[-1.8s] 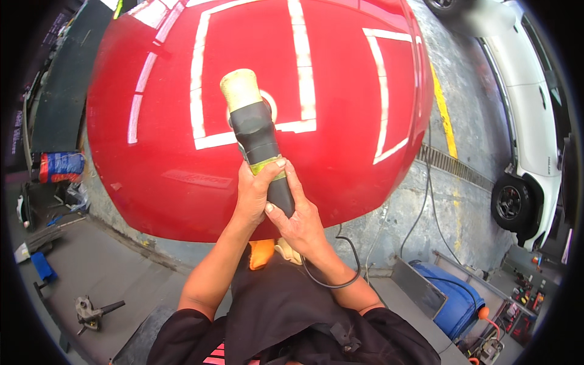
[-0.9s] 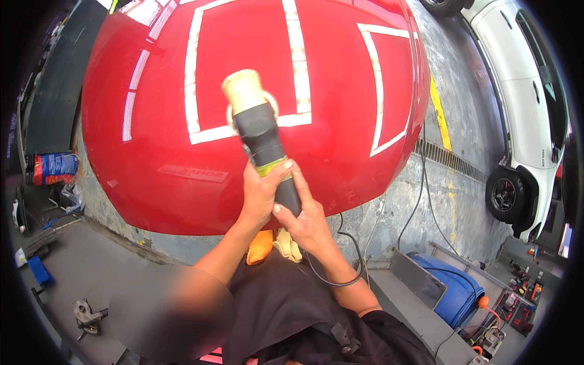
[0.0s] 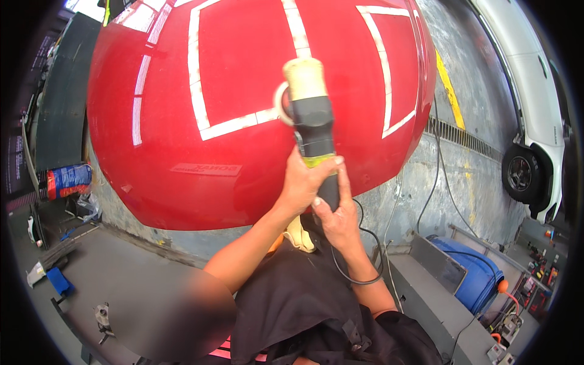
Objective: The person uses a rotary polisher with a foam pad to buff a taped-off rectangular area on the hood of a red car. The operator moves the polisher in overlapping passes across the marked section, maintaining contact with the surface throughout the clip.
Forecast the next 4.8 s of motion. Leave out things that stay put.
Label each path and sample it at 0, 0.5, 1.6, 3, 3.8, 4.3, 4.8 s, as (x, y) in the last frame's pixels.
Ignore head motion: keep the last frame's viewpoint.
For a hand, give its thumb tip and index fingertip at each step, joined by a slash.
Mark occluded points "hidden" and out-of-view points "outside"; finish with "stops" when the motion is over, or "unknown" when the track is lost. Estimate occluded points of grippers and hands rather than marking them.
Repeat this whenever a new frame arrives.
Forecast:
black and green rotary polisher with foam pad: (314, 126) (326, 144) (337, 172) (345, 186) (324, 211) (379, 198) (388, 198)
left hand: (339, 159)/(327, 149) (354, 177)/(343, 170) (354, 207)/(343, 193) (357, 221)/(344, 201) (343, 240)/(333, 224) (392, 227)/(378, 210) (396, 227)/(385, 211)
right hand: (313, 200)/(339, 162) (331, 217)/(354, 175) (330, 239)/(353, 205) (330, 244)/(353, 214) (317, 262)/(342, 228) (363, 249)/(384, 219) (371, 250)/(389, 219)

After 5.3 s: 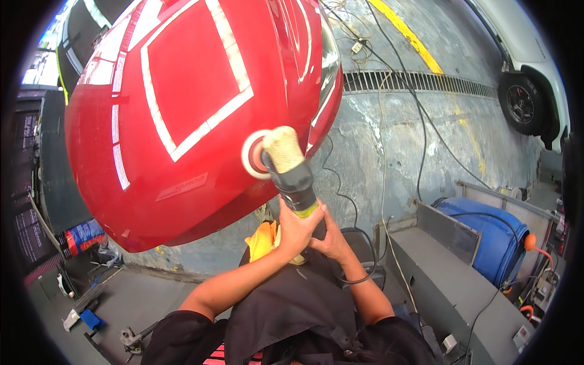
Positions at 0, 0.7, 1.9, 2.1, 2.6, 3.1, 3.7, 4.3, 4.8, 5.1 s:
black and green rotary polisher with foam pad: (294, 182) (329, 163) (333, 153) (339, 126) (345, 94) (344, 133) (340, 102) (335, 80) (328, 157) (328, 151)
left hand: (323, 206)/(300, 190) (354, 187)/(325, 173) (354, 188)/(334, 167) (362, 158)/(340, 141) (374, 112)/(350, 102) (371, 149)/(344, 133) (371, 115)/(338, 106) (365, 101)/(336, 92) (355, 179)/(329, 160) (356, 177)/(330, 159)
right hand: (301, 240)/(317, 196) (332, 221)/(338, 189) (334, 210)/(339, 184) (346, 179)/(349, 156) (364, 141)/(361, 124) (358, 180)/(358, 156) (362, 152)/(358, 131) (355, 134)/(350, 117) (342, 207)/(340, 174) (342, 205)/(341, 174)

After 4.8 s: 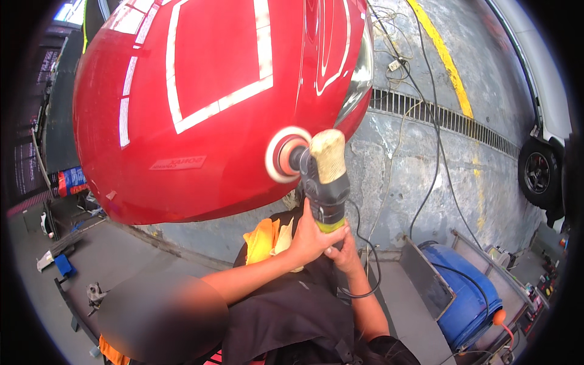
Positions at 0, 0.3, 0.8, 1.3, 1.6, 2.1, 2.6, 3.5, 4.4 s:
black and green rotary polisher with foam pad: (326, 192) (328, 186) (341, 147) (352, 100) (357, 85) (351, 98) (358, 53) (358, 71) (357, 77)
left hand: (346, 227)/(325, 197) (347, 226)/(327, 196) (370, 184)/(342, 158) (389, 132)/(356, 113) (389, 118)/(358, 99) (388, 134)/(354, 115) (397, 80)/(362, 68) (396, 98)/(359, 83) (404, 84)/(371, 70)
right hand: (323, 249)/(334, 210) (323, 247)/(334, 209) (348, 215)/(352, 175) (370, 168)/(367, 133) (372, 155)/(365, 124) (367, 172)/(363, 141) (383, 121)/(373, 99) (381, 142)/(377, 111) (395, 125)/(377, 80)

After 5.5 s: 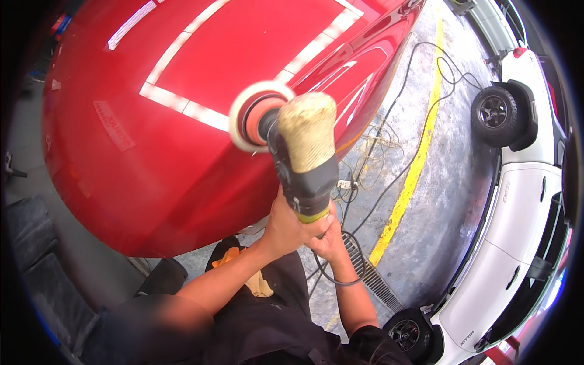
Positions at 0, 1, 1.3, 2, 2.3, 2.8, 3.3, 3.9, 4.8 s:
black and green rotary polisher with foam pad: (306, 173) (357, 122) (320, 161) (275, 215) (346, 161) (332, 189) (254, 233) (256, 247) (319, 226)
left hand: (328, 218)/(309, 176) (371, 174)/(345, 142) (334, 211)/(309, 174) (309, 256)/(300, 231) (367, 213)/(341, 176) (362, 239)/(334, 198) (278, 283)/(271, 260) (266, 295)/(257, 258) (316, 270)/(304, 234)
right hand: (297, 240)/(316, 189) (335, 201)/(342, 167) (301, 231)/(313, 194) (291, 273)/(302, 223) (340, 241)/(354, 200) (340, 267)/(350, 222) (270, 296)/(283, 252) (257, 295)/(275, 262) (286, 271)/(307, 251)

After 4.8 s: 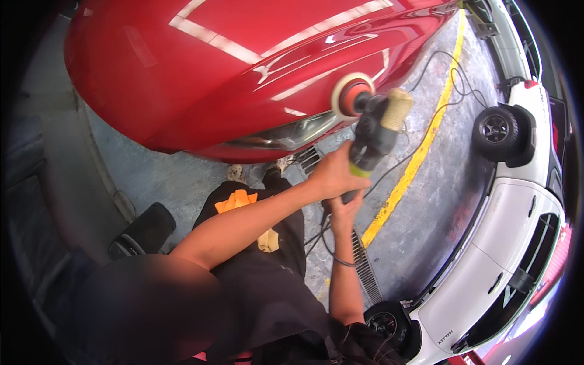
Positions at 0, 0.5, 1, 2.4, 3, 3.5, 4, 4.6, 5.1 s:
black and green rotary polisher with foam pad: (371, 139) (307, 154) (351, 136) (177, 179) (236, 185) (263, 185) (333, 158) (289, 171) (388, 103)
left hand: (367, 183)/(354, 148) (328, 198)/(319, 172) (357, 183)/(348, 152) (207, 210)/(204, 174) (256, 223)/(256, 196) (271, 221)/(272, 196) (324, 202)/(322, 163) (279, 223)/(289, 188) (398, 147)/(382, 120)
right hand: (329, 186)/(349, 173) (294, 211)/(324, 174) (317, 191)/(347, 165) (216, 206)/(211, 176) (250, 222)/(265, 191) (258, 225)/(280, 193) (288, 210)/(312, 195) (254, 228)/(288, 204) (353, 170)/(372, 155)

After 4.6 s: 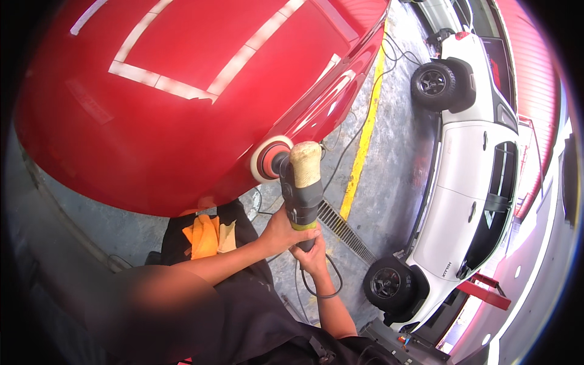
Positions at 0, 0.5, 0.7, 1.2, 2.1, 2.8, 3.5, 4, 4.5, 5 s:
black and green rotary polisher with foam pad: (301, 193) (362, 120) (380, 95) (373, 109) (387, 78) (371, 109) (348, 135) (391, 64) (399, 45) (399, 27)
left hand: (316, 234)/(307, 205) (379, 156)/(358, 133) (396, 127)/(376, 109) (400, 132)/(380, 117) (407, 106)/(392, 93) (392, 133)/(378, 119) (378, 157)/(366, 147) (411, 89)/(396, 78) (418, 67)/(402, 55) (405, 49)/(392, 36)
right hand: (289, 245)/(305, 216) (350, 179)/(357, 161) (372, 147)/(376, 135) (382, 159)/(382, 132) (389, 134)/(387, 118) (371, 154)/(369, 134) (356, 181)/(355, 149) (395, 108)/(393, 95) (406, 83)/(401, 71) (394, 56)/(392, 49)

